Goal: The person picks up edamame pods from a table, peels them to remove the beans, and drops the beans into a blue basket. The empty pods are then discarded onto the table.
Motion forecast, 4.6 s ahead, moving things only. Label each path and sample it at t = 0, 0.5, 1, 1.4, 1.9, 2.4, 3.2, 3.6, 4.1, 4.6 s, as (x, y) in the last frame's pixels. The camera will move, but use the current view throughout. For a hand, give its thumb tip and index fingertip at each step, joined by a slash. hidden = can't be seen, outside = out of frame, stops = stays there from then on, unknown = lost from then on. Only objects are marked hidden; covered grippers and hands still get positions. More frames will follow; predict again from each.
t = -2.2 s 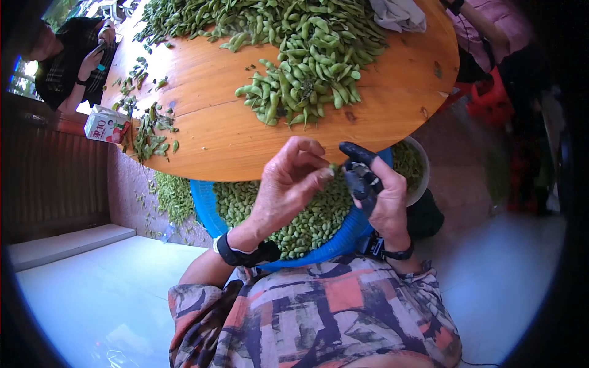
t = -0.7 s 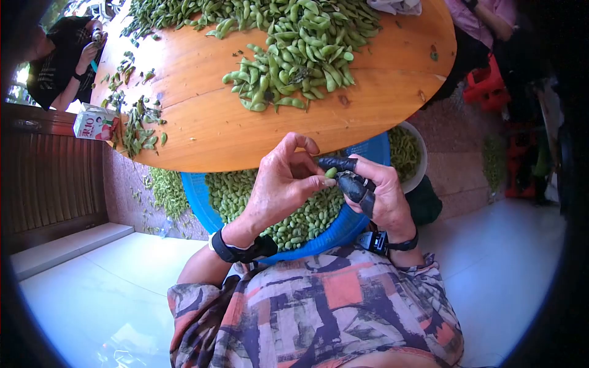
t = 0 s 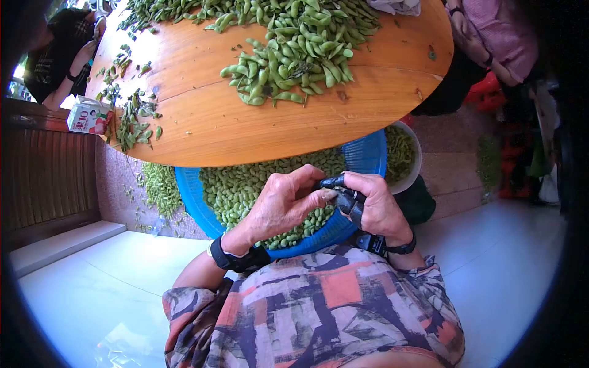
green edamame pod: (326, 188) (311, 185) (398, 157) hidden hidden hidden hidden hidden hidden hidden
green edamame pod: (288, 97) (288, 97) (288, 97) (303, 125) (323, 167) (325, 170) (320, 175) (315, 172) (314, 174) (311, 176)
left hand: (328, 196)/(323, 184) (314, 189)/(323, 171) (303, 167)/(315, 156) (281, 103)/(291, 90) (320, 167)/(322, 173) (322, 172)/(320, 175) (321, 175)/(317, 174) (311, 165)/(322, 172) (311, 173)/(318, 179) (310, 182)/(324, 173)
right hand: (339, 203)/(336, 193) (331, 201)/(329, 191) (407, 170)/(407, 162) (407, 174)/(406, 157) (339, 179)/(325, 152) (342, 190)/(330, 164) (332, 187)/(329, 176) (330, 188)/(331, 178) (324, 184)/(319, 176) (334, 187)/(327, 171)

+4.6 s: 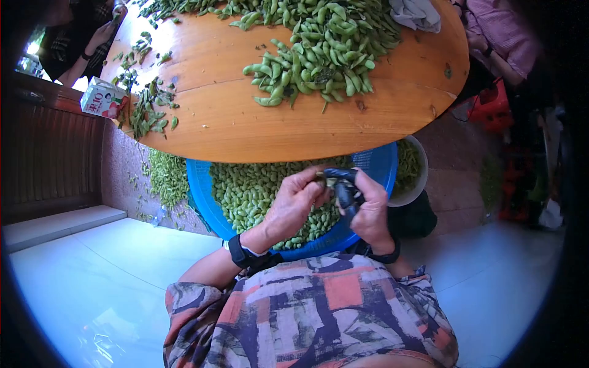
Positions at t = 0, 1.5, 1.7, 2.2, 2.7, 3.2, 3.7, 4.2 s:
green edamame pod: hidden (322, 147) (325, 155) (317, 160) (319, 162) (333, 173) hidden hidden
green edamame pod with stem: hidden (315, 125) (315, 125) (315, 125) (315, 125) (315, 125) (320, 126) (338, 166)
left hand: (321, 186)/(336, 178) (317, 152)/(318, 148) (318, 158)/(319, 155) (320, 162)/(322, 162) (316, 163)/(329, 156) (320, 177)/(335, 157) (315, 135)/(311, 122) (333, 172)/(336, 172)
right hand: (345, 193)/(340, 177) (337, 166)/(325, 139) (339, 171)/(328, 146) (338, 182)/(331, 159) (337, 185)/(342, 172) (347, 190)/(351, 174) (438, 181)/(439, 163) (353, 181)/(341, 154)

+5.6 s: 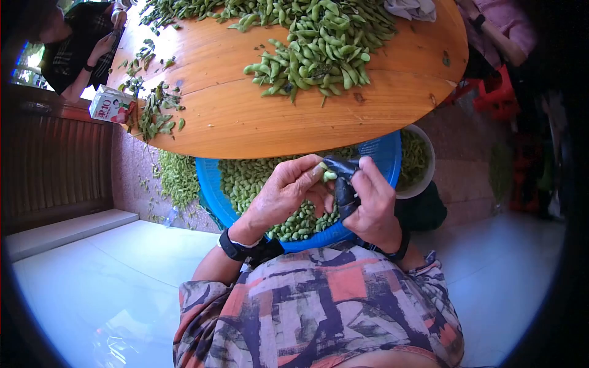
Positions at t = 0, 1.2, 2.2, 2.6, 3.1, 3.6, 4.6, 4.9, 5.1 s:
green edamame pod with stem: (328, 173) (424, 150) hidden hidden hidden hidden hidden hidden hidden
green edamame pod: hidden hidden (320, 123) (335, 148) (342, 157) (338, 160) (337, 176) (335, 165) (342, 161)
left hand: (324, 168)/(335, 180) (305, 177)/(317, 171) (311, 131)/(315, 132) (329, 153)/(327, 154) (342, 169)/(342, 164) (332, 159)/(335, 176) (329, 178)/(341, 185) (331, 178)/(334, 170) (330, 176)/(321, 172)
right hand: (335, 194)/(344, 176) (439, 161)/(435, 151) (362, 146)/(344, 122) (349, 159)/(338, 145) (367, 149)/(343, 152) (352, 169)/(346, 162) (360, 168)/(345, 169) (344, 166)/(339, 155) (339, 173)/(334, 154)

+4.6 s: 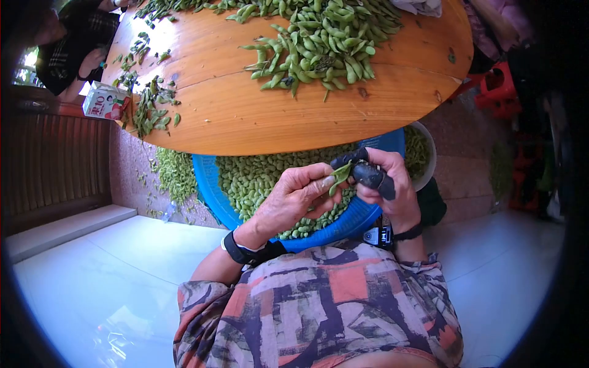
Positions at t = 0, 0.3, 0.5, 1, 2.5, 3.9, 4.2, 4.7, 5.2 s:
green edamame pod: (340, 175) (338, 163) (345, 159) (339, 163) hidden hidden hidden hidden hidden
green edamame pod: hidden hidden hidden hidden hidden (341, 161) (331, 154) (324, 161) (328, 161)
left hand: (332, 177)/(344, 184) (334, 177)/(337, 168) (332, 175)/(323, 171) (332, 172)/(331, 182) (259, 77)/(273, 68) (335, 174)/(328, 170) (331, 155)/(328, 160) (323, 161)/(334, 150) (317, 166)/(335, 150)
right hand: (364, 167)/(349, 168) (347, 165)/(342, 153) (342, 172)/(337, 152) (345, 172)/(334, 146) (450, 171)/(448, 152) (363, 156)/(346, 162) (353, 179)/(349, 157) (338, 181)/(340, 163) (342, 177)/(336, 155)

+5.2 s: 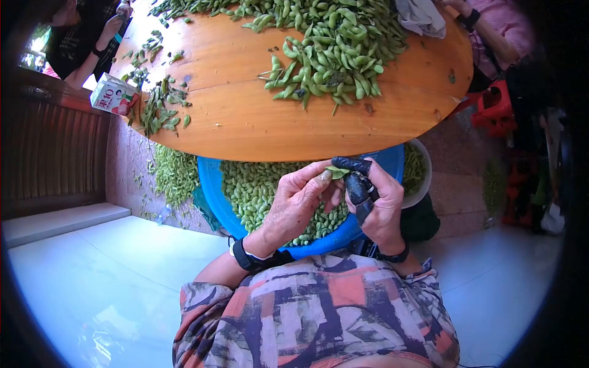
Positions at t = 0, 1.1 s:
left hand: (326, 176)/(343, 162) (279, 90)/(281, 87)
right hand: (348, 188)/(344, 167) (442, 178)/(440, 164)

